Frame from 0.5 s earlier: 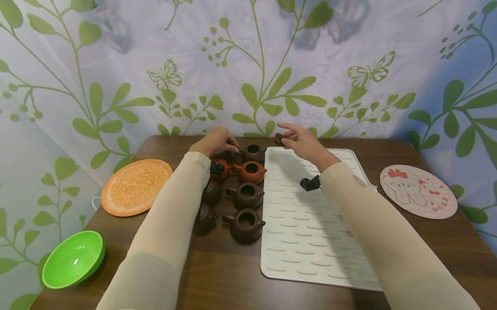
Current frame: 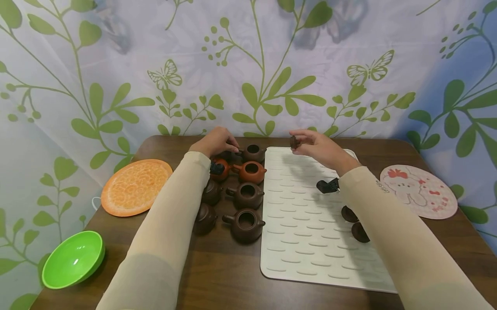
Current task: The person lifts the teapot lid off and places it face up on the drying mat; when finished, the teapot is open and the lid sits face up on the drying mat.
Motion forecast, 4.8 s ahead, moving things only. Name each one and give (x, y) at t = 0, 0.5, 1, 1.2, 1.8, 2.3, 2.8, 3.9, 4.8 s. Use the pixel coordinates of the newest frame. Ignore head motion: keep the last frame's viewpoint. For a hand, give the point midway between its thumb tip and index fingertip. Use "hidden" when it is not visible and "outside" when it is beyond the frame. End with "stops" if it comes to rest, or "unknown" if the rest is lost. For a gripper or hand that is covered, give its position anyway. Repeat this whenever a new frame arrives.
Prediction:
small dark brown teapot lid: (294, 142) (326, 147) (333, 160) (335, 162) (337, 165) stops
left hand: (241, 151) (241, 152) (241, 151) (241, 151) (241, 151) (241, 151) (241, 152) (241, 145) (201, 180)
right hand: (296, 140) (324, 148) (334, 161) (336, 163) (339, 165) (343, 160) (348, 156) (311, 143) (218, 181)

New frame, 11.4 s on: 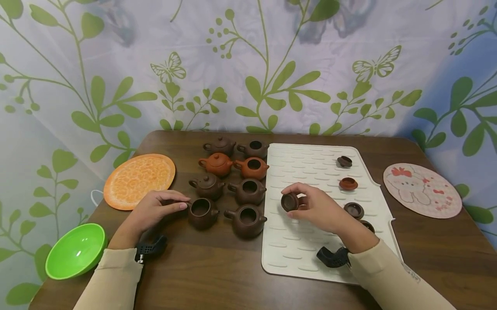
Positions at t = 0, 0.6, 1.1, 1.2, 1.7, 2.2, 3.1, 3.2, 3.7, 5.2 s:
round brown teapot lid: (290, 202) (292, 217) (291, 226) stops
right hand: (288, 205) (292, 222) (291, 230) (291, 230) (291, 228) (293, 222) (280, 196) (273, 195) (237, 186) (207, 181)

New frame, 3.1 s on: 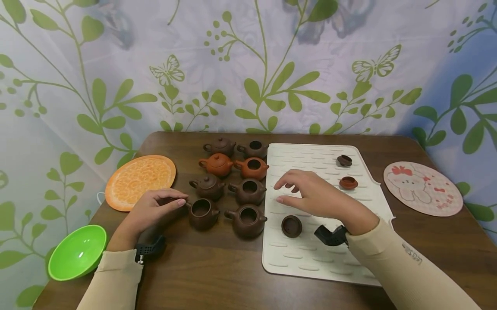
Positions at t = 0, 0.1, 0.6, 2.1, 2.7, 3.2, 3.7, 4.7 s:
dark brown teapot lid: (207, 181) (207, 181) (207, 181) (206, 183) (205, 183) (205, 183) (205, 182) (250, 163)
left hand: (188, 200) (188, 199) (193, 178) (200, 183) stops
right hand: (280, 197) (273, 195) (237, 187) (207, 182) (207, 181) (207, 183) (208, 181) (251, 161)

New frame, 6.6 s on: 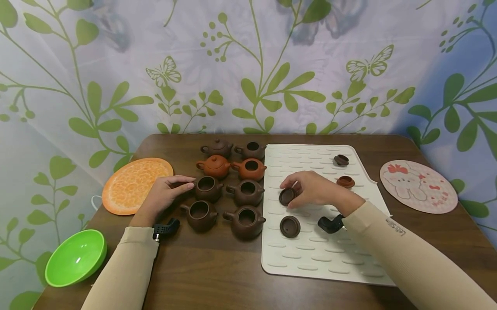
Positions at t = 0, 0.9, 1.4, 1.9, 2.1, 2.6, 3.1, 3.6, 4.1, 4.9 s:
orange-red teapot lid: (216, 161) (216, 161) (216, 161) (216, 161) (216, 161) (216, 161) (214, 161) (214, 164) (213, 163) (235, 147)
left hand: (197, 184) (197, 184) (198, 183) (195, 171) (196, 165) (202, 160) (204, 162) (205, 165) (204, 163) (206, 157)
right hand: (289, 199) (287, 183) (280, 176) (251, 167) (237, 165) (218, 157) (214, 158) (215, 162) (215, 160) (241, 144)

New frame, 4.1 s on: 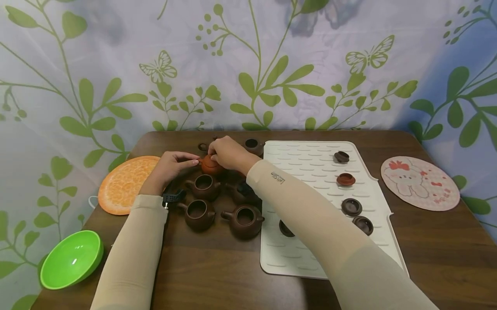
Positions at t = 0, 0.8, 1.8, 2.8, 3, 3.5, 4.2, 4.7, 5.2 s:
orange-red teapot lid: (210, 159) (232, 143) (279, 143) (286, 164) (286, 166) (284, 167) (283, 168) (285, 170) (286, 172)
left hand: (202, 160) (204, 154) (203, 158) (203, 158) (203, 158) (203, 157) (202, 158) (201, 155) (200, 141)
right hand: (213, 156) (238, 139) (278, 142) (287, 166) (286, 168) (285, 165) (284, 162) stops

